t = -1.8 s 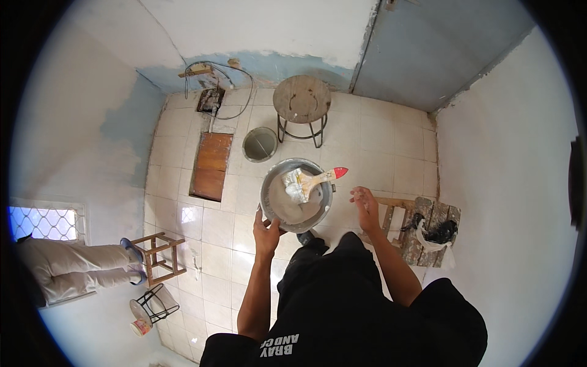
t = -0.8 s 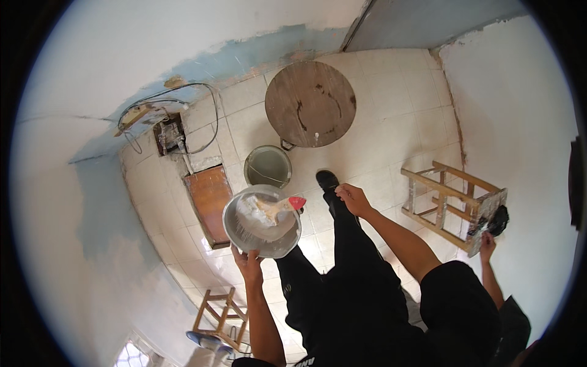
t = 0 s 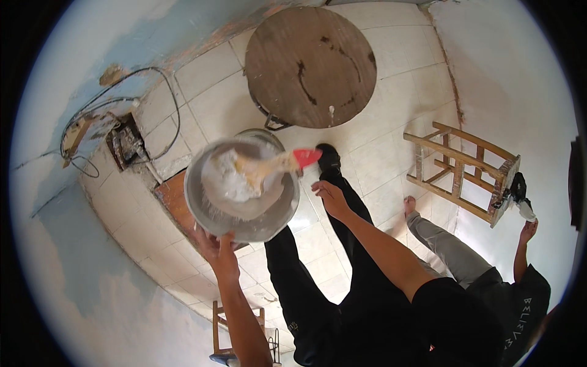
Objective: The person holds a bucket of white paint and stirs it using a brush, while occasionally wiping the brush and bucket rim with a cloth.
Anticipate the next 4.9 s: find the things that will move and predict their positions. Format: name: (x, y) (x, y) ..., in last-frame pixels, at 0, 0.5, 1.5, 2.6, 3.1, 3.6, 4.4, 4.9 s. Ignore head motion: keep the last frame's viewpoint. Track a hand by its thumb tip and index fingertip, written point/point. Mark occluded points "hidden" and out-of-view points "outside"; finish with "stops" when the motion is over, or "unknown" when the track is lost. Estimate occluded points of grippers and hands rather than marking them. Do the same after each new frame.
gray bucket of white paint: (242, 189) (312, 89) (312, 72) stops
paintbrush with red-tipped wooden handle: (265, 169) (331, 72) (327, 59) stops
olive green water bucket: (261, 138) (261, 138) (255, 161) (249, 210) (268, 225) (297, 196) (312, 183) (318, 180)
left hand: (230, 233)/(201, 212) (283, 126)/(254, 109) (213, 243)/(215, 237) (236, 257)/(240, 249) unknown
right hand: (318, 192)/(313, 187) (347, 182)/(340, 176) (253, 184)/(256, 172) (246, 266)/(266, 261) (260, 329)/(292, 317) (287, 332)/(308, 313) (303, 307)/(326, 293) (307, 305)/(330, 289)

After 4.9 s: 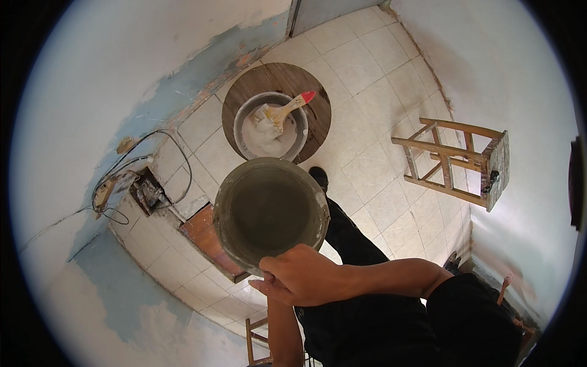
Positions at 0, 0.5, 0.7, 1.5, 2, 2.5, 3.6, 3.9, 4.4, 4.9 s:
olive green water bucket: (271, 215) (275, 213) (276, 210) (281, 203) (280, 200) (274, 211) (268, 218) (276, 209) (283, 201) (272, 219)
right hand: (258, 285)/(278, 279) (262, 284)/(279, 277) (265, 281)/(278, 273) (268, 278)/(281, 268) (262, 273)/(280, 267) (256, 295)/(273, 285) (253, 294)/(273, 285) (256, 284)/(276, 275) (258, 275)/(280, 269) (257, 298)/(276, 288)

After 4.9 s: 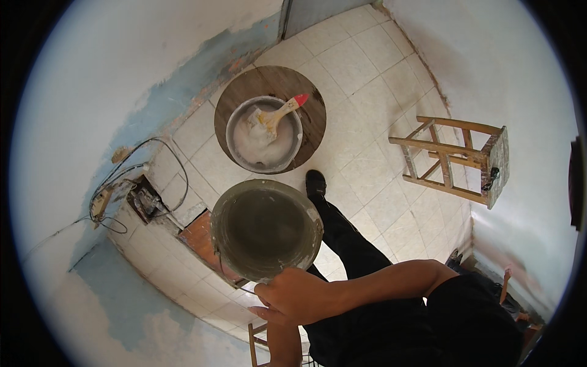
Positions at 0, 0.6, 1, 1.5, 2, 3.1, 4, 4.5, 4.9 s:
gray bucket of white paint: (264, 134) (264, 134) (264, 134) (264, 134) (264, 134) (264, 135) (264, 140) (323, 225) (343, 362)
paintbrush with red-tipped wooden handle: (275, 116) (275, 116) (275, 116) (275, 116) (275, 116) (275, 118) (268, 120) (308, 169) (289, 297)
olive green water bucket: (266, 230) (247, 218) (236, 207) (240, 205) (244, 199) (236, 205) stops
right hand: (256, 310)/(274, 299) (238, 257)/(244, 250) (233, 237)/(236, 231) (231, 223)/(237, 221) (233, 217)/(240, 216) (297, 161)/(299, 151) (299, 163)/(294, 156) (404, 220)/(383, 207) (490, 320)/(466, 258)

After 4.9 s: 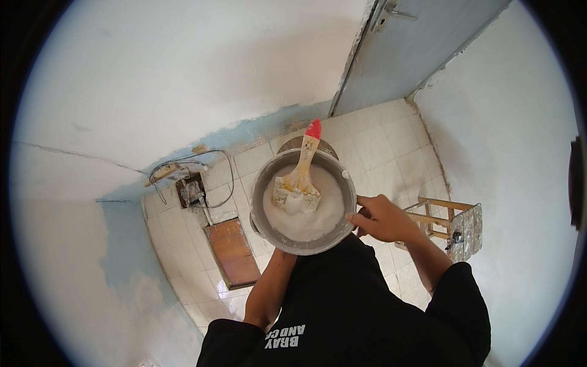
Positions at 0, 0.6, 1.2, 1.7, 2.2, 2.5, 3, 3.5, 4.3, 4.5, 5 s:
gray bucket of white paint: (304, 201) (305, 179) (339, 168) (337, 165) (331, 166) (325, 168) (323, 175) (319, 177) (315, 165) stops
paintbrush with red-tipped wooden handle: (302, 171) (312, 151) (362, 148) (357, 143) (359, 140) (350, 174) (334, 150) (350, 169) (334, 202) (344, 166) (335, 169)
left hand: (275, 195)/(302, 180) (269, 179)/(300, 158) (295, 156)/(328, 143) (271, 185)/(304, 146) (277, 191)/(303, 157) (274, 194)/(300, 159) (275, 203)/(299, 169) (271, 205)/(296, 171) (270, 196)/(291, 164) (267, 196)/(288, 163) (268, 205)/(285, 168)
right hand: (349, 215)/(350, 206) (322, 111)/(324, 108) (365, 146)/(366, 141) (366, 140)/(364, 135) (373, 145)/(370, 134) (366, 186)/(361, 173) (340, 158)/(340, 150) (355, 178)/(353, 170) (354, 218)/(346, 211) (366, 177)/(361, 166) (357, 192)/(354, 178)

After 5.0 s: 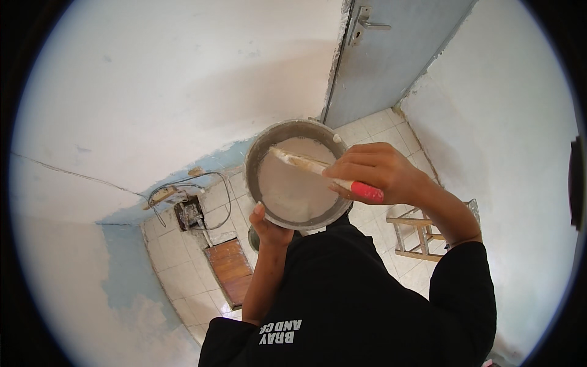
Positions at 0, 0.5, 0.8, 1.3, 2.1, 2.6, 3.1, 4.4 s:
paintbrush with red-tipped wooden handle: (316, 169) (323, 181) (320, 201) (325, 210) (311, 170) (312, 167) (320, 157) (310, 153)
left hand: (260, 209)/(274, 177) (262, 214)/(273, 181) (259, 215)/(270, 182) (244, 208)/(261, 178) (251, 216)/(263, 181) (256, 216)/(269, 181) (253, 213)/(273, 179) (250, 217)/(268, 180)
right hand: (338, 186)/(333, 173) (344, 202)/(334, 193) (339, 218)/(331, 213) (359, 222)/(341, 223) (332, 179)/(327, 166) (331, 183)/(329, 172) (334, 173)/(333, 165) (311, 146)/(315, 142)

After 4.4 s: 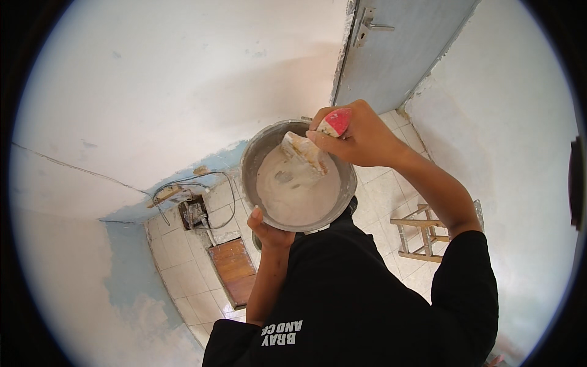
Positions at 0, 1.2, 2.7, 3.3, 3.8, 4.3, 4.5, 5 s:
paintbrush with red-tipped wooden handle: (313, 146) (310, 150) (315, 171) (295, 193) (315, 181) (308, 163) (306, 174) (324, 131)
right hand: (313, 139)/(317, 135) (315, 141)/(319, 142) (323, 172)/(319, 164) (317, 204)/(304, 198) (324, 182)/(323, 173) (313, 152)/(316, 147) (306, 164)/(309, 160) (324, 125)/(331, 122)

